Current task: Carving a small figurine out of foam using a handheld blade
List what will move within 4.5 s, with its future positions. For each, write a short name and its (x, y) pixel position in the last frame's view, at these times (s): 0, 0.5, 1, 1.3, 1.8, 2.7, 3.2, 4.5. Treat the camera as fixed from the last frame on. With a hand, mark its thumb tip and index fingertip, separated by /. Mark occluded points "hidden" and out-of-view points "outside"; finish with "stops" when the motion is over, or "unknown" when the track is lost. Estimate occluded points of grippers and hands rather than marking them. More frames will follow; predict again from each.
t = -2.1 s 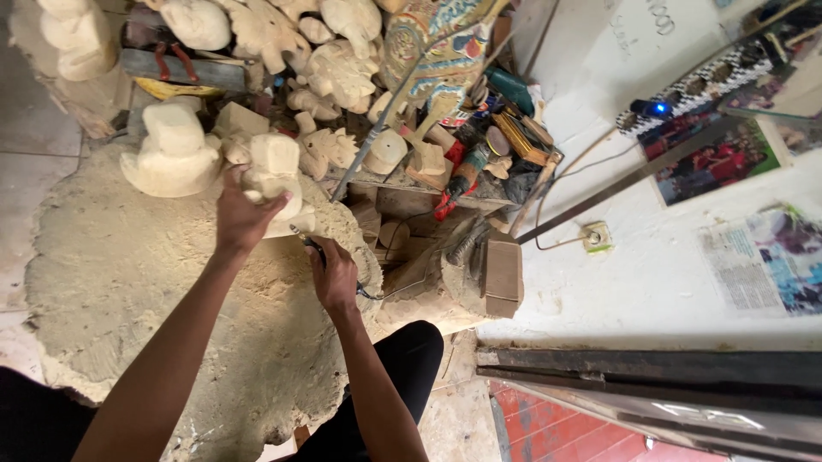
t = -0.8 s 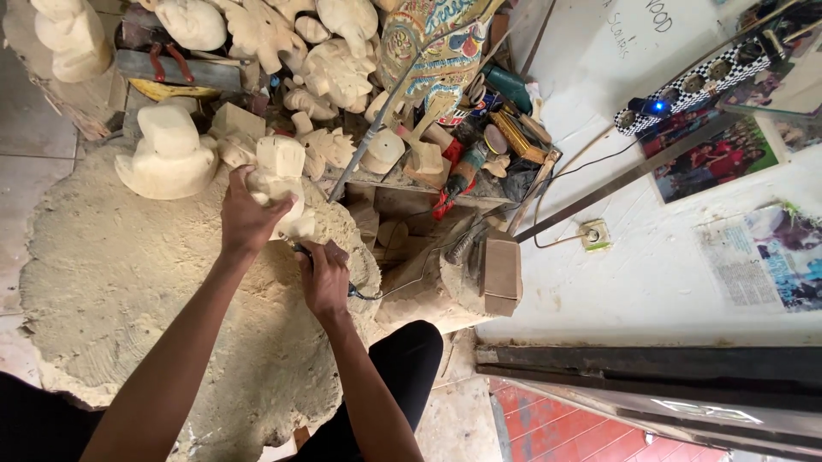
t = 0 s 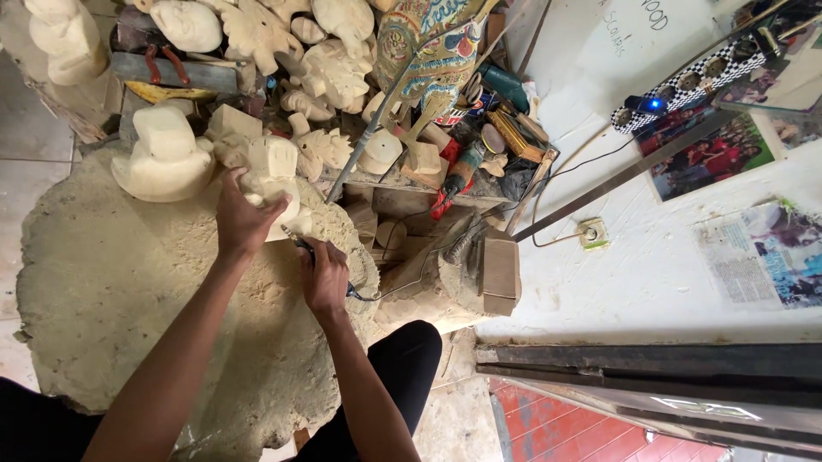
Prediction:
pale carved figurine: (272, 187) (266, 188) (272, 190) (271, 189) (275, 191) (280, 220) (280, 222) (275, 228)
black corded rotary carving tool: (312, 255) (324, 246) (332, 244) (325, 246) (326, 244) (319, 250) stops
left hand: (288, 195)/(245, 171) (292, 195)/(247, 169) (297, 199)/(255, 173) (296, 200)/(253, 172) (293, 207)/(253, 176) (283, 230)/(262, 191) (305, 215)/(281, 185) (300, 209)/(275, 186)
right hand: (299, 247)/(303, 239) (313, 235)/(316, 229) (320, 232)/(323, 225) (314, 237)/(317, 228) (314, 234)/(317, 226) (307, 245)/(308, 237) (301, 248)/(305, 239) (306, 244)/(312, 236)

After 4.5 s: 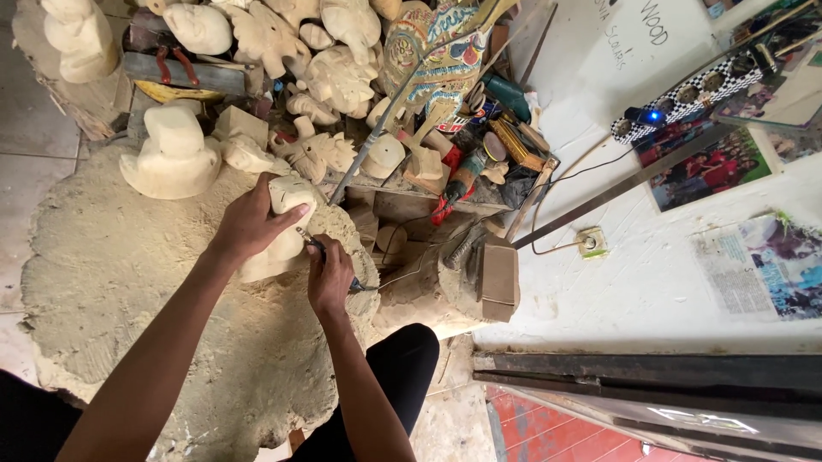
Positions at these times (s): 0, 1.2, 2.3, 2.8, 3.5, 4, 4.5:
left hand: (305, 210)/(281, 187) (303, 207)/(278, 186) (297, 203)/(272, 185) (296, 201)/(270, 185) (290, 201)/(266, 186) stops

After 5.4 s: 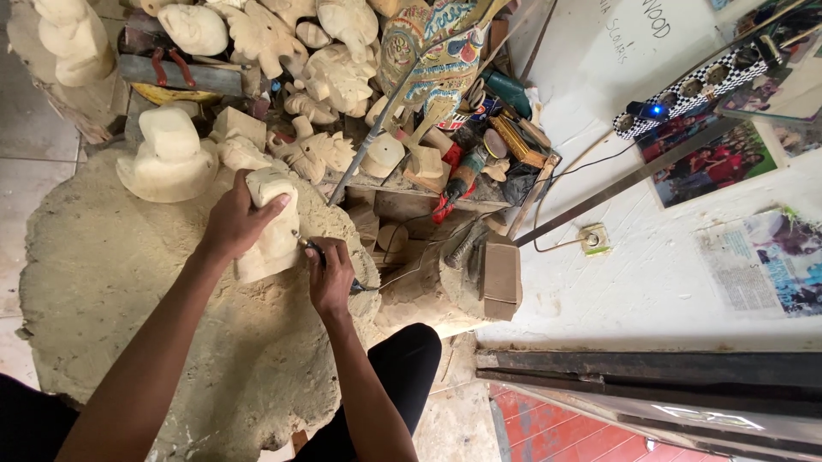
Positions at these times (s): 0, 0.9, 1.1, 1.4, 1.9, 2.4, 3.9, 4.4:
left hand: (289, 199)/(261, 183) (292, 198)/(257, 162) (290, 199)/(268, 167) (291, 198)/(268, 165) (283, 193)/(261, 163) (286, 198)/(263, 166) (286, 195)/(261, 166) (287, 190)/(261, 159)

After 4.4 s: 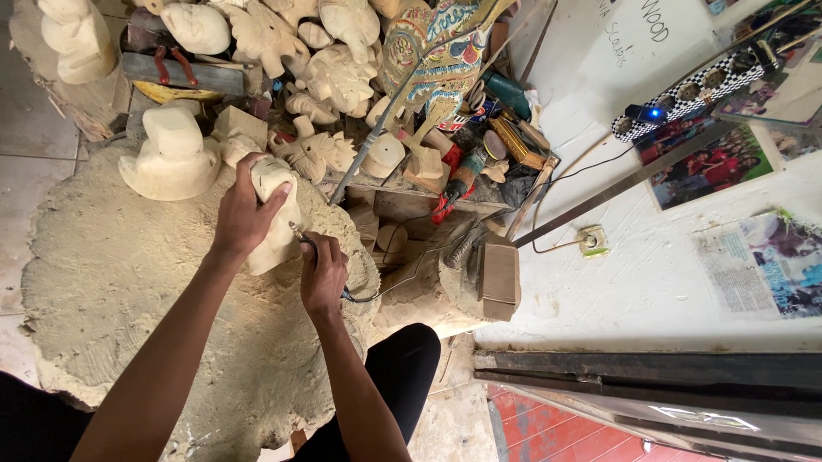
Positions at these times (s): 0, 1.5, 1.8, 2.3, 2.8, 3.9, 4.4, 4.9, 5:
pale carved figurine: (274, 216) (282, 224) (277, 223) (287, 231) (280, 222) stops
black corded rotary carving tool: (315, 253) (319, 254) (315, 260) (311, 270) (313, 259) (320, 247) stops
left hand: (290, 188)/(265, 158) (300, 222)/(287, 174) (298, 209)/(283, 175) (308, 224)/(295, 188) (299, 209)/(285, 173) (300, 206)/(287, 169) stops
right hand: (302, 242)/(305, 236) (305, 248)/(307, 243) (296, 250)/(299, 245) (289, 262)/(297, 256) (297, 250)/(303, 245) (306, 238)/(310, 233) stops

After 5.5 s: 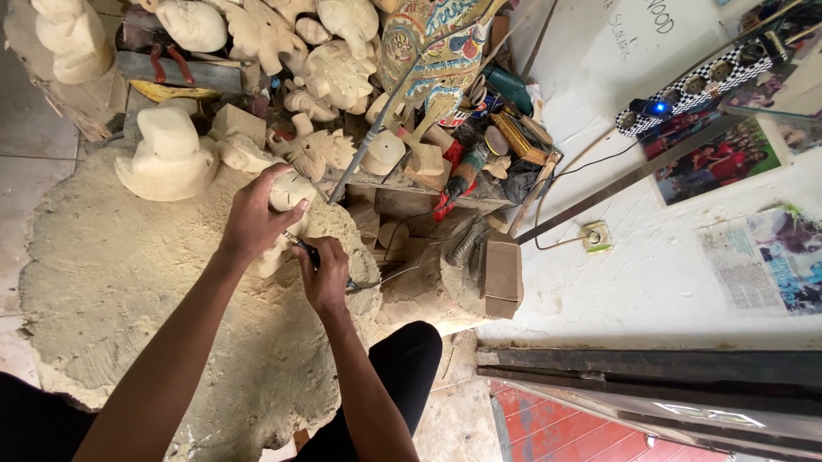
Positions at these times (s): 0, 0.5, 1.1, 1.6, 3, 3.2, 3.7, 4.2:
right hand: (295, 247)/(303, 243) (298, 247)/(307, 241) (304, 240)/(311, 234) (303, 242)/(309, 236) (293, 251)/(301, 244) (295, 250)/(303, 243) (296, 248)/(305, 241) (308, 230)/(315, 225)

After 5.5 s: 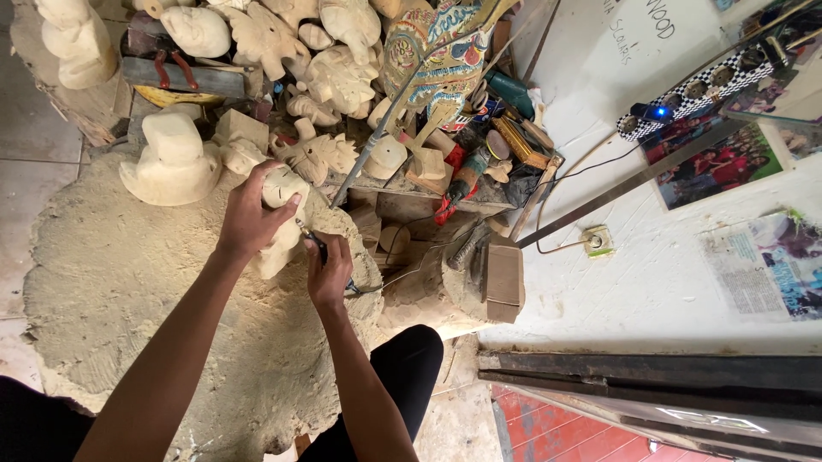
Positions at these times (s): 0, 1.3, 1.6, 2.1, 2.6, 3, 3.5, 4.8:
black corded rotary carving tool: (321, 250) (326, 245) (326, 245) (320, 253) (340, 250) (327, 249) (320, 247) (318, 248)
left hand: (297, 201)/(281, 166) (297, 202)/(281, 167) (296, 202)/(281, 168) (297, 199)/(283, 163) (297, 218)/(277, 181) (301, 237)/(280, 185) (297, 240)/(279, 192) (308, 232)/(285, 188)
right hand: (308, 239)/(315, 235) (314, 230)/(320, 227) (313, 231)/(318, 227) (307, 244)/(313, 238) (329, 240)/(330, 233) (322, 240)/(318, 231) (312, 240)/(315, 233) (311, 245)/(315, 237)

